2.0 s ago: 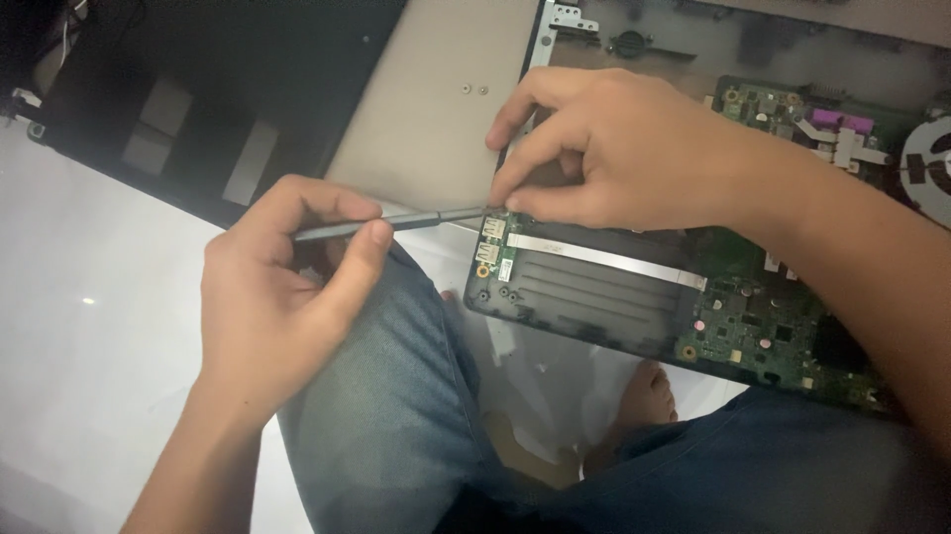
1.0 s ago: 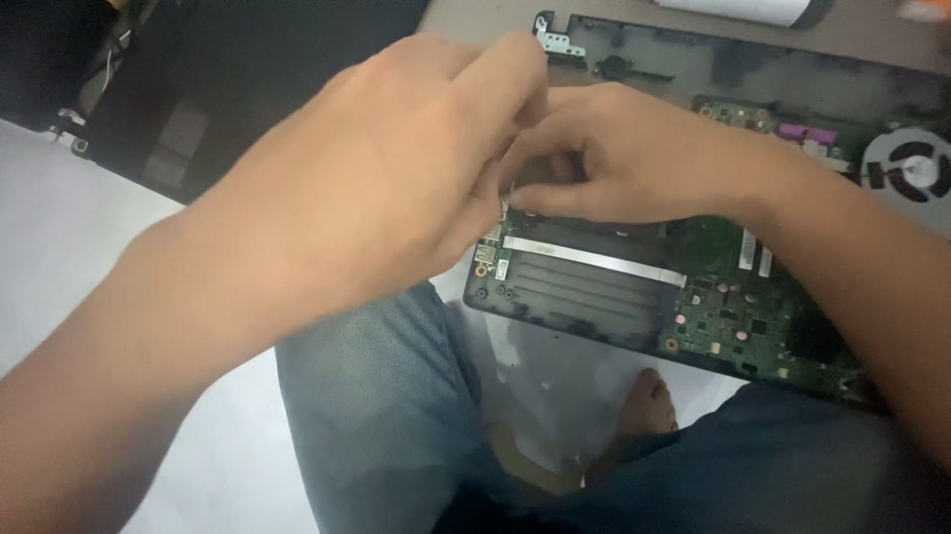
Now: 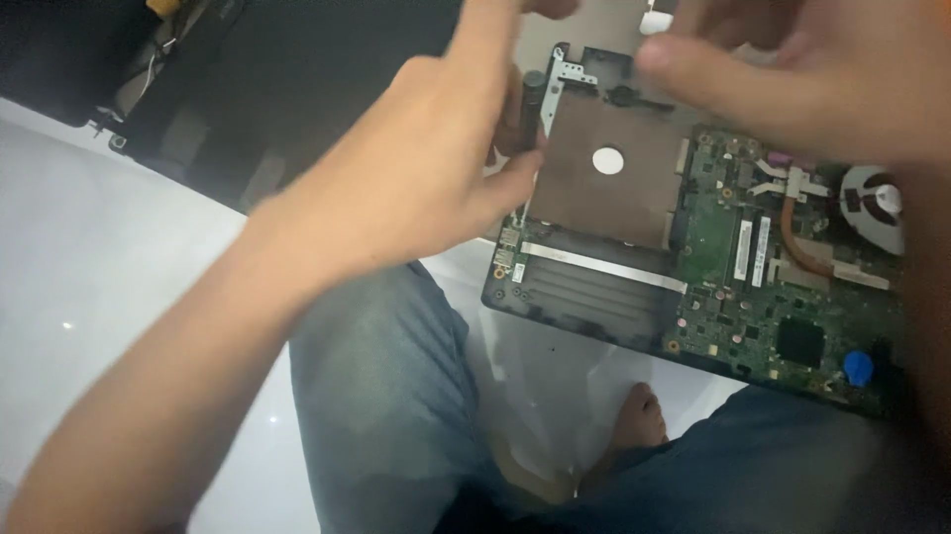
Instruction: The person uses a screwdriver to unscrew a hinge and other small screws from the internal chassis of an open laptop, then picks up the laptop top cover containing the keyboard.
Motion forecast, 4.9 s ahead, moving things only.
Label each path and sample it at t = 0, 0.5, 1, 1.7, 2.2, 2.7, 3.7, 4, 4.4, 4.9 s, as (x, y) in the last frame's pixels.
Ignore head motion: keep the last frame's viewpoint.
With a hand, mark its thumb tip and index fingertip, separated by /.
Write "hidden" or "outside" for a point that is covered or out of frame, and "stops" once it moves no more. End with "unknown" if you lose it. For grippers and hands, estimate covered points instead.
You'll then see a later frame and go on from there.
slim grey precision screwdriver: (529, 133) (522, 165) (517, 189) (586, 180) (545, 200) (540, 196) (550, 204) (577, 194) (580, 197) (662, 109)
left hand: (522, 155)/(560, 25) (516, 203)/(496, 75) (444, 282)/(440, 237) (518, 304)/(476, 302) (522, 312)/(478, 301) (522, 319)/(476, 301) (525, 325)/(483, 307) (527, 324)/(482, 308) (529, 324)/(484, 310) (523, 330)/(483, 309)
right hand: (639, 65)/(660, 52) (535, 186)/(526, 192) (523, 186)/(525, 156) (574, 233)/(607, 152) (548, 204)/(617, 178) (535, 222)/(589, 170) (555, 180)/(602, 176) (582, 202)/(586, 194) (578, 239)/(586, 185) (606, 155)/(635, 135)

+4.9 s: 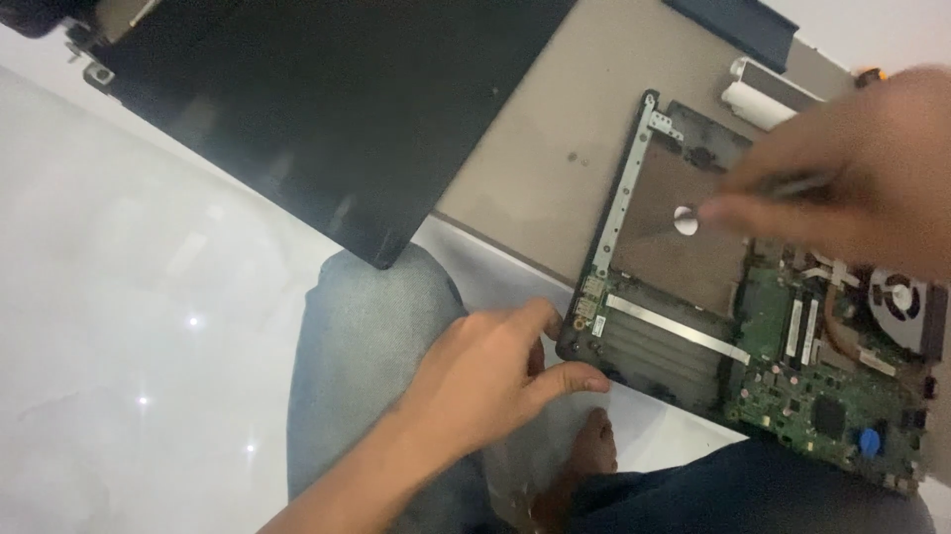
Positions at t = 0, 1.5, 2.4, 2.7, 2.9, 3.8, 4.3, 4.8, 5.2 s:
slim grey precision screwdriver: (773, 193) (789, 192) (773, 200) (778, 200) (778, 199) (777, 205) (782, 196) (778, 162) (748, 171)
tiny screw: hidden hidden (616, 193) (618, 192) (619, 193) hidden hidden (642, 169) (619, 184)
left hand: (607, 387)/(545, 353) (657, 193)/(663, 148) (646, 187)/(647, 183) (648, 175)/(652, 184) (653, 178)/(652, 184) (643, 194)/(644, 195) (647, 192)/(645, 193) (633, 217)/(630, 210) (623, 214)/(622, 220)
right hand: (708, 223)/(727, 207) (799, 204)/(770, 201) (752, 219)/(738, 186) (752, 228)/(756, 177) (754, 227)/(755, 176) (767, 236)/(765, 182) (775, 221)/(787, 185) (766, 174)/(780, 151) (742, 186)/(752, 167)

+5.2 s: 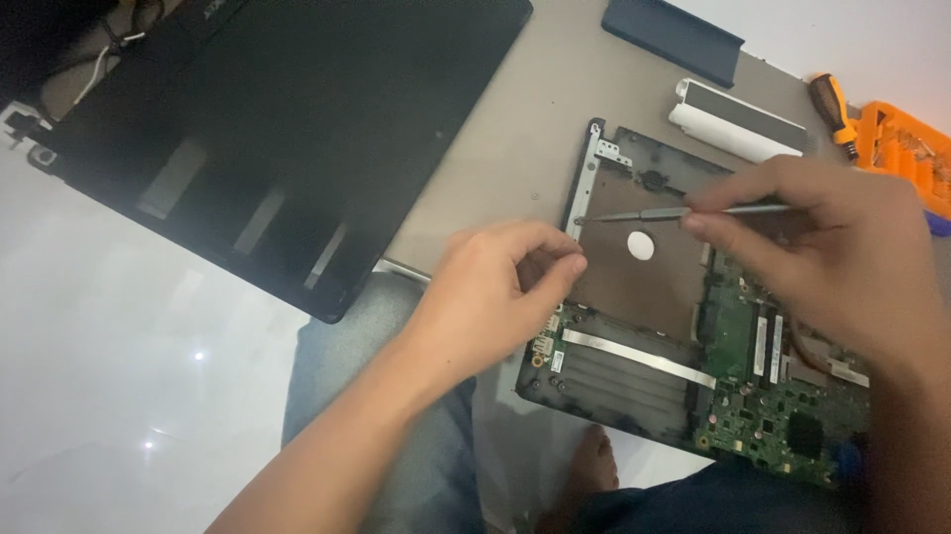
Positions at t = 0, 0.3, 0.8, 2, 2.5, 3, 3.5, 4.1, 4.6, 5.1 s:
slim grey precision screwdriver: (691, 212) (689, 211) (692, 209) (692, 216) (688, 242) (701, 228) (686, 207) (664, 200) (640, 201) (649, 194)
left hand: (574, 261)/(577, 264) (574, 259)/(580, 267) (577, 259)/(580, 272) (579, 258)/(591, 242) (568, 268)/(594, 229) (565, 270)/(586, 236) (568, 269)/(588, 235) (553, 256)/(573, 233) (551, 253)/(569, 236) (546, 250)/(570, 235)
right hand: (686, 228)/(695, 208) (685, 224)/(693, 210) (689, 223)/(692, 203) (690, 232)/(699, 213) (693, 256)/(688, 242) (702, 243)/(699, 225) (703, 219)/(691, 212) (688, 214)/(685, 205) (694, 195)/(667, 209) (687, 213)/(637, 156)

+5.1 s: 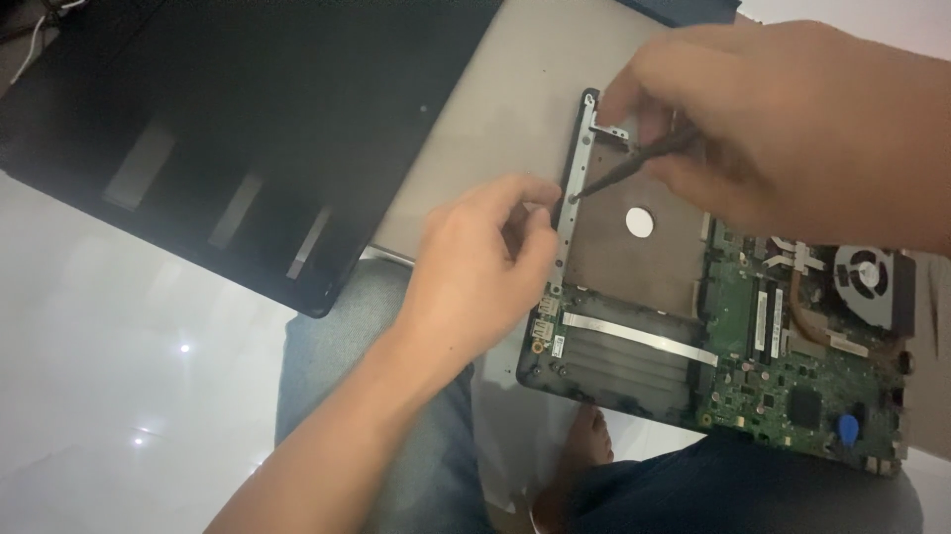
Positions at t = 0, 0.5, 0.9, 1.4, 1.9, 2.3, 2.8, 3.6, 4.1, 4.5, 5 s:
slim grey precision screwdriver: (642, 157) (649, 157) (620, 179) (618, 181) (655, 187) (780, 244) (787, 264) (773, 255) (775, 255) (784, 254) (725, 268)
tiny screw: (574, 199) (577, 200) (575, 200) (572, 206) (611, 212) stops
tiny screw: hidden hidden hidden hidden hidden hidden (652, 232) (644, 223) (652, 224) (651, 227) (609, 265)
left hand: (533, 223)/(558, 206) (517, 209)/(537, 190) (519, 206)/(532, 189) (514, 210)/(527, 194) (537, 203)/(547, 182) (530, 181)/(530, 183) (642, 206)/(642, 233) (634, 205)/(638, 216) (648, 216)/(642, 199) (638, 214)/(634, 194) (527, 128)/(537, 159)
right hand: (682, 177)/(628, 116) (644, 196)/(618, 73) (614, 178)/(613, 70) (620, 159)/(609, 108) (637, 204)/(649, 183) (775, 258)/(750, 221) (801, 286)/(785, 255) (783, 271)/(770, 244) (776, 276)/(790, 235) (784, 272)/(796, 254) (732, 291)/(717, 262)

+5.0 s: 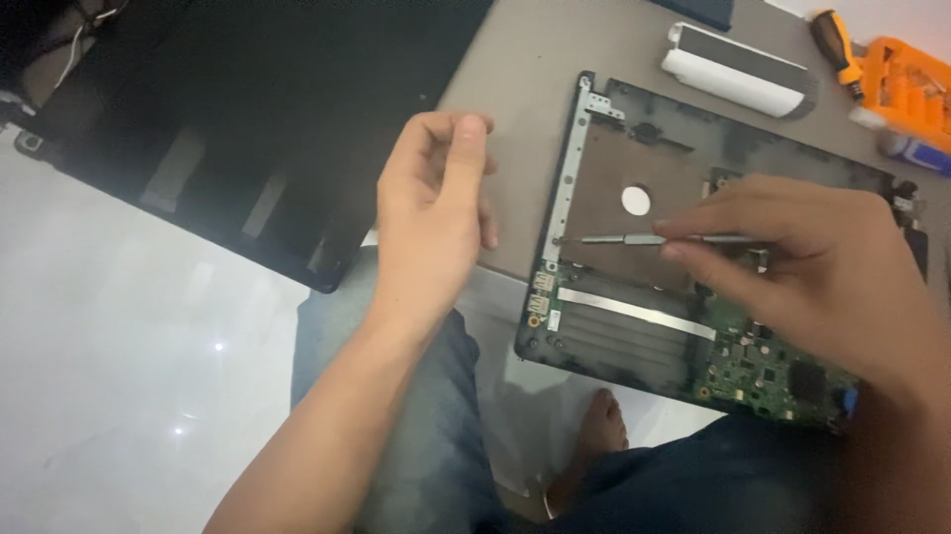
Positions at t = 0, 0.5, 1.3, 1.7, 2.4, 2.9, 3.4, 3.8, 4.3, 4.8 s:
slim grey precision screwdriver: (661, 239) (624, 241) (570, 229) (600, 211) (571, 240) (592, 223) (599, 250) hidden hidden hidden
tiny screw: (560, 240) (549, 247) (541, 246) (550, 249) (552, 252) (556, 247) hidden hidden hidden hidden
left hand: (468, 118)/(486, 146) (461, 122)/(485, 149) (450, 127)/(465, 131) (449, 127)/(464, 134) (448, 133)/(461, 139) (450, 133)/(454, 132) (456, 141)/(451, 138) (464, 144)/(460, 142) (466, 151)/(460, 145) (466, 151)/(461, 141)
right hand: (667, 259)/(655, 234) (662, 260)/(627, 240) (612, 213)/(608, 254) (622, 220)/(572, 169) (598, 248)/(575, 217) (589, 246)/(627, 241) (597, 258)/(674, 246) (539, 221)/(541, 228) (540, 188)/(542, 209) (574, 231)/(572, 211)

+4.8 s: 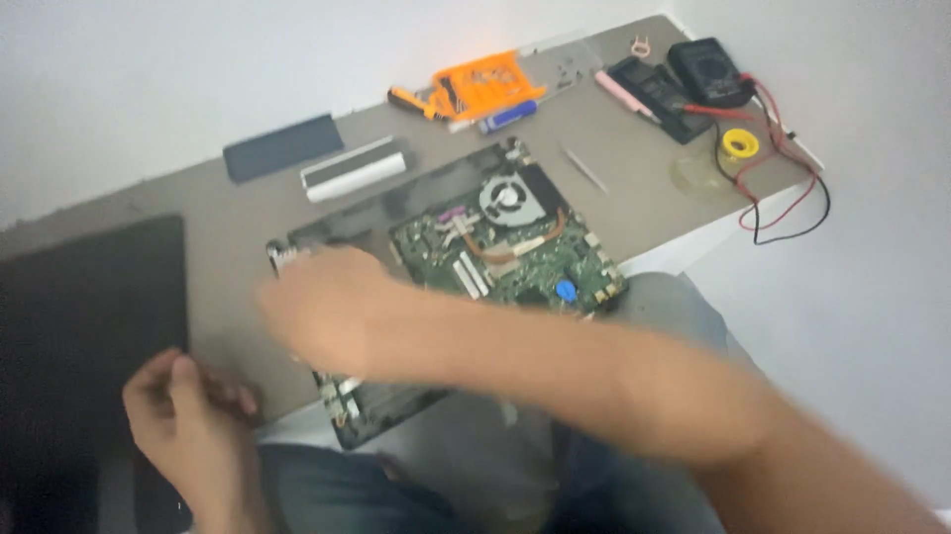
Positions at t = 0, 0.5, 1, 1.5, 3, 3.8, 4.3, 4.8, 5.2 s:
slim grey precision screwdriver: hidden (700, 296) (632, 200) stops
laptop base with motherboard and keyboard: (443, 279) (431, 322) (431, 315) (399, 171) (362, 164) (360, 170) (364, 190) (391, 272) (392, 315)
left hand: (182, 363)/(177, 359) (321, 456)/(356, 410) (476, 392)/(473, 326) (357, 173)/(359, 162) (331, 136)/(330, 106) (340, 111)/(343, 130) (348, 119)/(364, 111) (294, 266)/(229, 276) (295, 353)/(308, 348)
right hand: (308, 340)/(305, 326) (699, 319)/(705, 325) (625, 204)/(639, 206) (628, 197)/(639, 197) (380, 222)/(405, 242) (406, 195)/(433, 221) (434, 202)/(489, 203) (433, 249)/(492, 207) (417, 287)/(472, 234)

